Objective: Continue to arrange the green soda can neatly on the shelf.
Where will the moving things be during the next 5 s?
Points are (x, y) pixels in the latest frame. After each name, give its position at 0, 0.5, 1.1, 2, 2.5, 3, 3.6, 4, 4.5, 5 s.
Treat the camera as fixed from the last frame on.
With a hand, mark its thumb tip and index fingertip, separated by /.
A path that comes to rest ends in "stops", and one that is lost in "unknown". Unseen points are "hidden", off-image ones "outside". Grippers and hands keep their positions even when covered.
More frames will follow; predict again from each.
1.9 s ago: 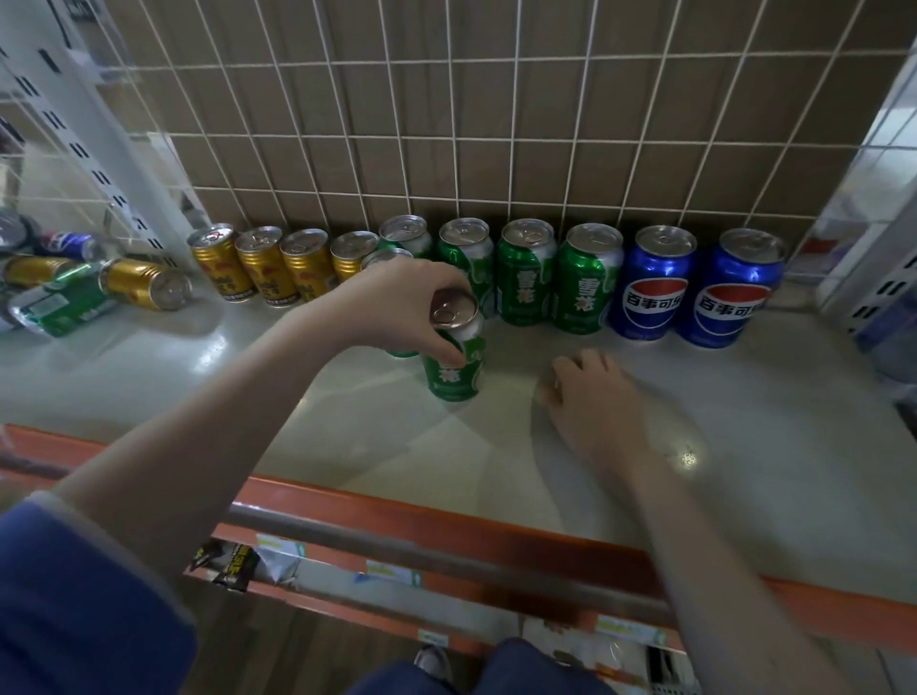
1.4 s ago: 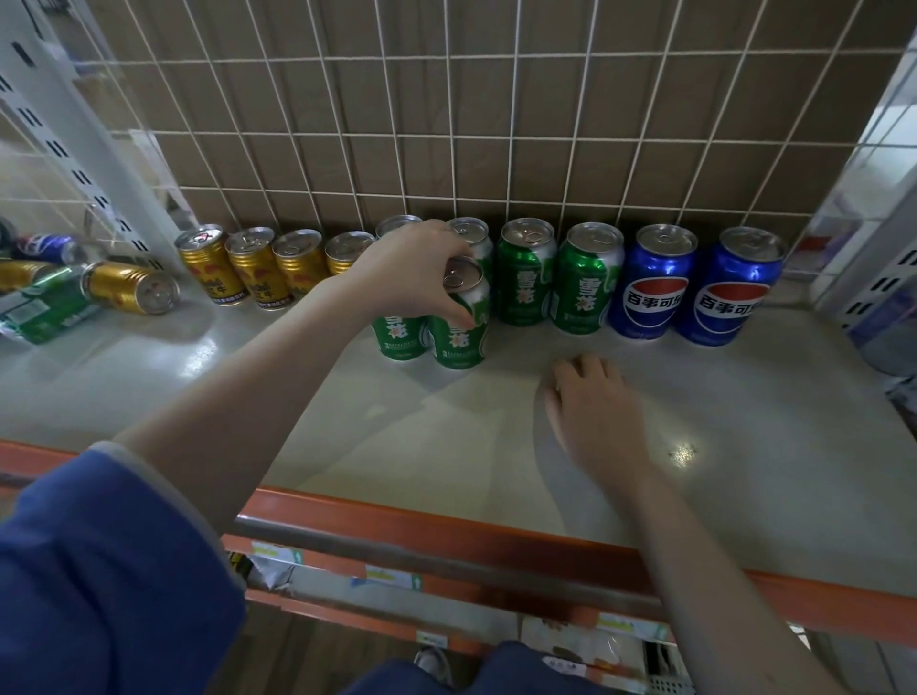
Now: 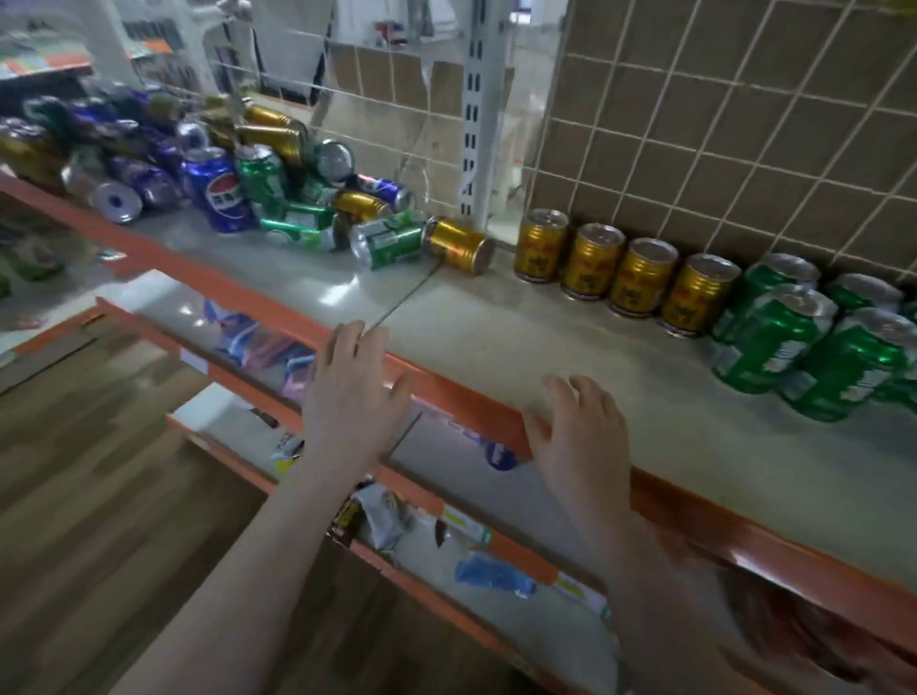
green Sprite can: (304, 225) (304, 225) (304, 225) (289, 229) (298, 225) (308, 227) (261, 213) (252, 224) (234, 227) (373, 273)
green Sprite can: (390, 241) (390, 241) (390, 241) (372, 235) (385, 247) (383, 244) (350, 236) (337, 235) (311, 251) (510, 349)
left hand: (399, 378)/(378, 340) (266, 298)/(252, 265) (288, 242)/(291, 193) (271, 254)/(276, 208) (294, 243)/(290, 206) (313, 238)/(329, 200) (277, 205)/(275, 164) (257, 224)/(281, 183) (245, 222)/(266, 187) (393, 271)/(415, 223)
right hand: (530, 432)/(549, 400) (388, 315)/(413, 287) (343, 235)/(381, 207) (343, 251)/(363, 222) (356, 225)/(407, 221) (366, 215)/(412, 206) (338, 249)/(377, 192) (329, 213)/(368, 199) (317, 224)/(359, 218) (531, 328)/(577, 302)

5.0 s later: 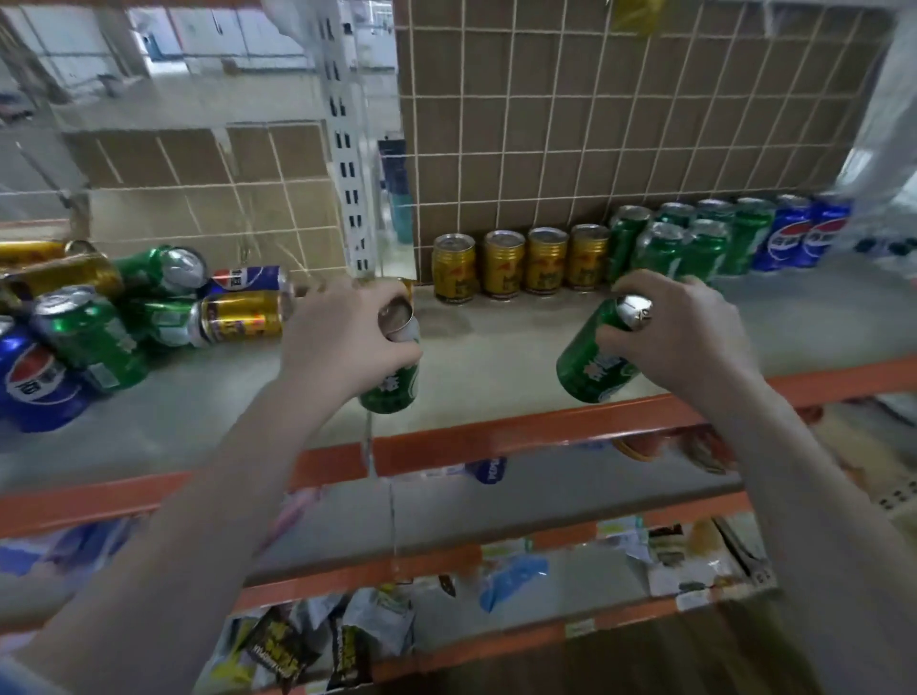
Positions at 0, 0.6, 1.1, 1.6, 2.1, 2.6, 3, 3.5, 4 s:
green Sprite can: (390, 358) (679, 306) (722, 300) (757, 298) (756, 299) (759, 298) (777, 294) (825, 269) (803, 247)
green Sprite can: (602, 351) (816, 291) (813, 246) (806, 235) (791, 239) (795, 237) (825, 237) stops
left hand: (423, 344)/(408, 289) (712, 289)/(679, 247) (756, 283)/(716, 242) (785, 283)/(743, 249) (785, 284)/(744, 249) (789, 283)/(748, 247) (810, 280)/(769, 243) (864, 252)/(818, 225) (840, 226)/(804, 197)
right hand: (597, 327)/(610, 290) (795, 284)/(798, 252) (789, 241)/(775, 214) (775, 243)/(743, 214) (755, 247)/(724, 213) (755, 242)/(728, 207) (803, 297)/(796, 286) (830, 325)/(830, 321) (838, 320)/(834, 323)

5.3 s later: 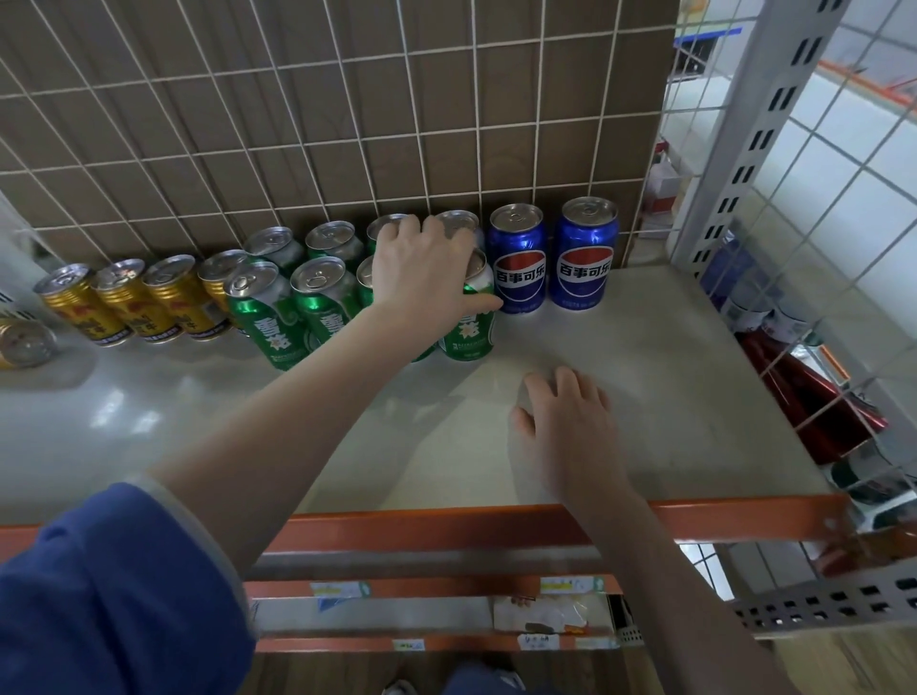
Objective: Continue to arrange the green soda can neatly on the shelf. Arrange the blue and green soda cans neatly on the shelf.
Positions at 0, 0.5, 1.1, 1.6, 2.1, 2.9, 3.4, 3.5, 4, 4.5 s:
left hand: (497, 291)/(454, 241) (292, 393)/(262, 357) outside outside outside outside outside outside outside outside
right hand: (529, 421)/(540, 408) (436, 439)/(449, 404) (1, 565)/(11, 514) outside outside outside outside outside outside outside

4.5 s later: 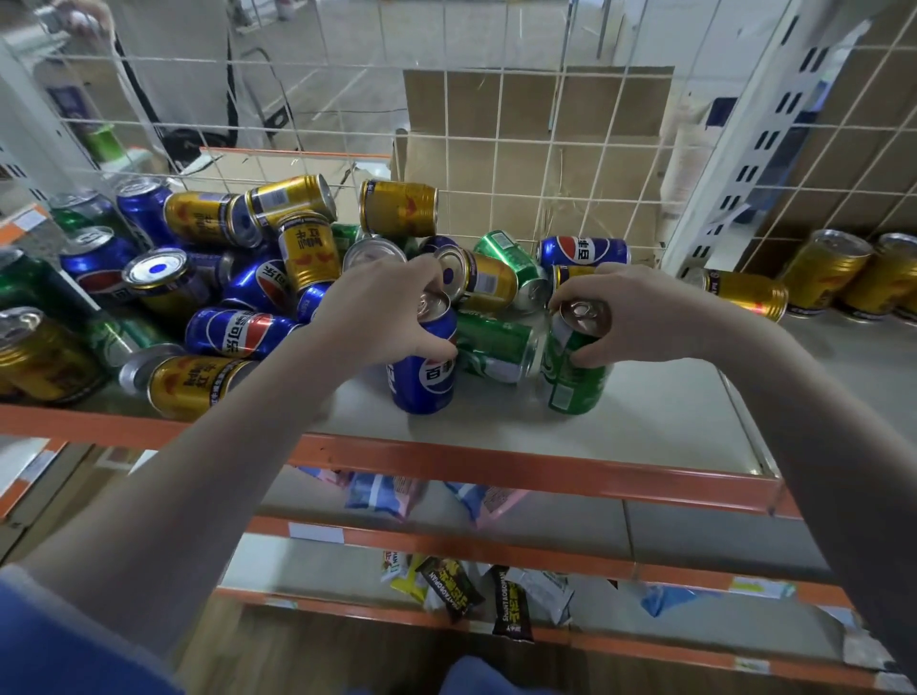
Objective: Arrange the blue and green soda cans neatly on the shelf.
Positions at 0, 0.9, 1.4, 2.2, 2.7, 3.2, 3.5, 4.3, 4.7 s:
blue Pepsi can: (423, 358) (375, 368) (365, 319) (576, 288) (857, 342) outside outside outside outside
green Sprite can: (576, 357) (561, 358) (571, 344) (753, 365) outside outside outside outside outside
left hand: (461, 342)/(438, 282) (414, 360)/(396, 290) (401, 306)/(378, 238) (630, 292)/(617, 219) outside/(916, 272) outside outside outside outside
right hand: (566, 359)/(546, 304) (550, 362)/(528, 305) (560, 342)/(540, 285) (763, 363)/(742, 300) outside outside outside outside outside

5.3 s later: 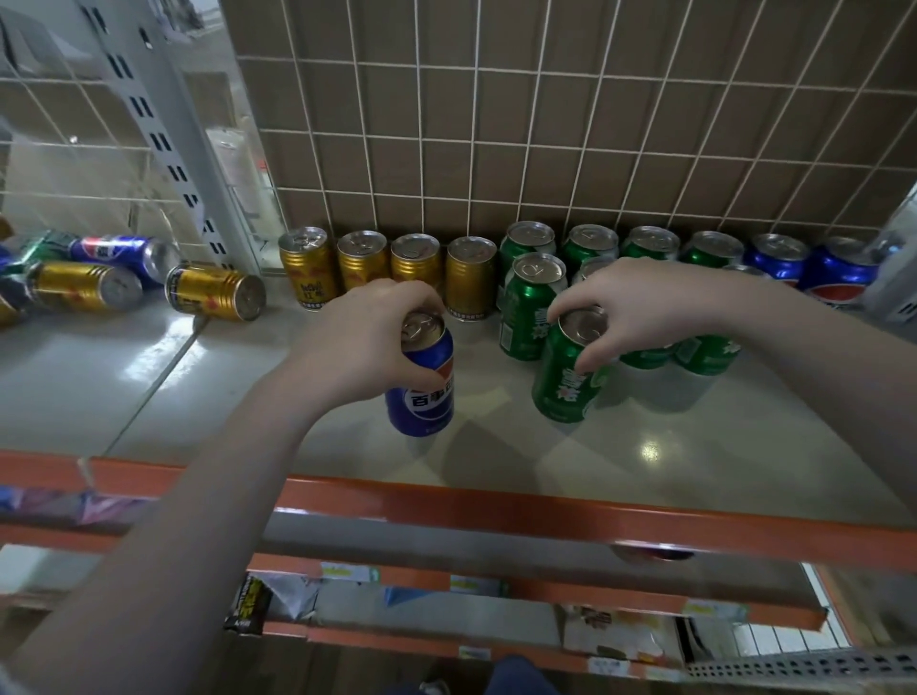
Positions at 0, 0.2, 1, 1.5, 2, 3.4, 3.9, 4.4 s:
blue Pepsi can: (420, 375) (412, 379) (428, 390) (580, 420) outside outside outside outside
green Sprite can: (572, 364) (567, 363) (549, 351) stops
left hand: (444, 377)/(445, 303) (439, 381)/(441, 308) (458, 396)/(463, 320) (596, 414)/(583, 329) outside outside outside (904, 304)/(903, 250)
right hand: (567, 366)/(542, 321) (557, 363)/(536, 312) (532, 336)/(527, 278) (763, 453)/(773, 436) outside outside outside outside

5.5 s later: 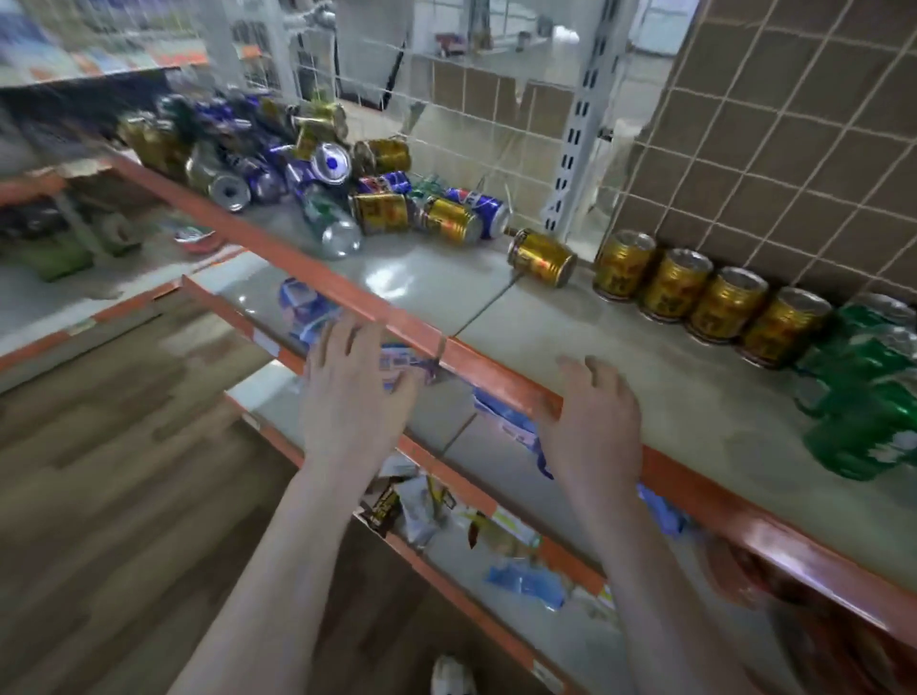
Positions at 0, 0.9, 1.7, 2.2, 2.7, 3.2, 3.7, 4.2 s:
green Sprite can: (330, 222) (330, 222) (335, 233) (328, 227) (322, 222) (312, 201) (334, 204) (432, 252)
gold Red Bull can: (449, 219) (449, 219) (449, 219) (452, 222) (441, 226) (424, 234) (420, 254) (544, 315)
left hand: (406, 368)/(383, 320) (315, 223)/(316, 187) (316, 247)/(334, 206) (307, 239)/(330, 199) (300, 233)/(316, 195) (307, 204)/(331, 167) (328, 202)/(362, 170) (433, 257)/(464, 220)
right hand: (540, 405)/(563, 372) (397, 243)/(418, 225) (431, 247)/(452, 234) (453, 245)/(474, 202) (425, 244)/(460, 220) (414, 230)/(449, 204) (416, 232)/(454, 214) (542, 295)/(579, 272)

